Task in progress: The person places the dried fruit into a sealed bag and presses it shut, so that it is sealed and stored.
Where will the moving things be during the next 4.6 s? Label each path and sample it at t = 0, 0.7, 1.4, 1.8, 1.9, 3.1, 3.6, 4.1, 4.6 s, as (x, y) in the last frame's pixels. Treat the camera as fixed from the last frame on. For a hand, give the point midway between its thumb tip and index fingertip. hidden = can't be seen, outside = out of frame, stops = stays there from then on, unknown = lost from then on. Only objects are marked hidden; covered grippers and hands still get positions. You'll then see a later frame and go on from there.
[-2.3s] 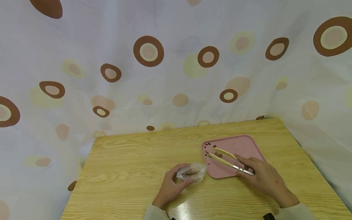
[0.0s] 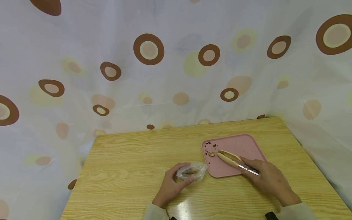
metal tongs with yellow tips: (238, 163) (239, 162) (234, 164) (230, 165) (229, 166) (217, 172) (216, 172) (221, 167) (225, 165)
brown dried fruit piece: (221, 153) (218, 151) (212, 153) (208, 156) (207, 157) hidden hidden hidden hidden
right hand: (241, 162) (241, 161) (237, 163) (233, 165) (233, 166) (221, 172) (220, 172) (224, 167) (227, 164)

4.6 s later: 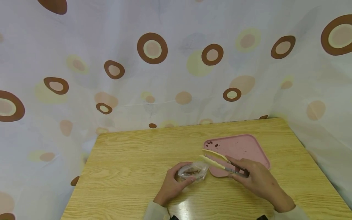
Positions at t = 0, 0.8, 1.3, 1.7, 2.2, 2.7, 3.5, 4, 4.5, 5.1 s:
metal tongs with yellow tips: (227, 164) (231, 161) (232, 161) (232, 163) (232, 163) (235, 162) (236, 162) (233, 164) (229, 169) (224, 171)
curved tan dried fruit piece: (213, 153) (213, 153) (213, 153) (213, 153) (213, 153) (214, 151) (212, 151) (207, 153) (200, 160) (195, 164)
right hand: (229, 164) (233, 160) (234, 160) (234, 162) (234, 163) (237, 162) (238, 162) (236, 165) (231, 169) (227, 172)

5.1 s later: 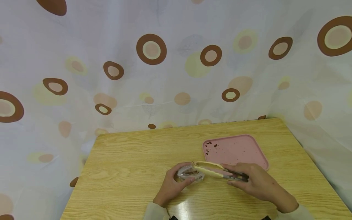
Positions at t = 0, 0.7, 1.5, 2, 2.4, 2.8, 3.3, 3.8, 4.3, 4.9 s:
metal tongs with yellow tips: (223, 171) (222, 172) (233, 163) (249, 160) (260, 160) (265, 161) (279, 161) (284, 163) (285, 166) (289, 171)
pink plastic tray: (235, 156) (235, 156) (235, 156) (235, 156) (235, 156) (235, 156) (235, 156) (235, 156) (228, 157) (229, 157)
left hand: (196, 168) (196, 168) (196, 168) (197, 168) (195, 169) (191, 169) (186, 171) (185, 172) (192, 172) (191, 169)
right hand: (226, 171) (225, 172) (235, 163) (252, 163) (262, 163) (267, 163) (280, 163) (286, 163) (286, 164) (251, 156)

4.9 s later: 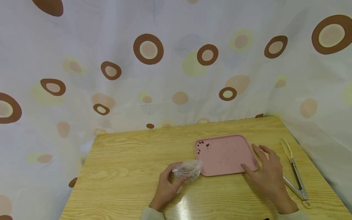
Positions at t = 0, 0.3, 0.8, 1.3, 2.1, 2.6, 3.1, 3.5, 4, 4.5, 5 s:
clear zip bag with dried fruit: (187, 170) (186, 170) (183, 169) (186, 171) (193, 168) (196, 160) (198, 159) (200, 159) (204, 157) (205, 162) (204, 160)
left hand: (189, 168) (187, 167) (184, 166) (187, 167) (193, 170) (192, 169) (191, 169) (191, 170) (193, 175) (197, 186) (199, 186)
right hand: (249, 154) (224, 159) (204, 161) (203, 161) (210, 153) (215, 146) (218, 145) (221, 145) (226, 141) (225, 139) (225, 138)

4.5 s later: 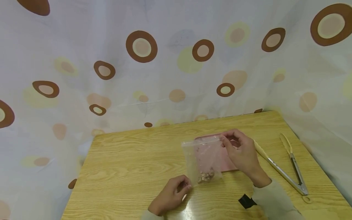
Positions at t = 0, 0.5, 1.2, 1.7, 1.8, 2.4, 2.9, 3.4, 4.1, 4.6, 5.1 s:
clear zip bag with dried fruit: (203, 161) (202, 158) (206, 159) (206, 159) (205, 159) (197, 166) (197, 166) (197, 168) (189, 166) stops
left hand: (196, 184) (198, 184) (206, 184) (201, 186) (200, 186) (198, 185) (182, 161) (184, 160) (179, 150) stops
right hand: (223, 137) (222, 136) (224, 139) (225, 135) (225, 135) (215, 143) (216, 148) (217, 149) (205, 177) stops

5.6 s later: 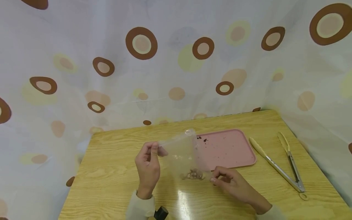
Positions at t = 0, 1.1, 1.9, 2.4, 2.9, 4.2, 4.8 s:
clear zip bag with dried fruit: (184, 158) (189, 168) (194, 171) (197, 170) (197, 169) (201, 173) (201, 173)
left hand: (165, 144) (170, 144) (177, 149) (182, 154) (182, 154) (192, 161) (194, 163)
right hand: (214, 179) (218, 190) (217, 193) (214, 161) (215, 162) (212, 163) (209, 163)

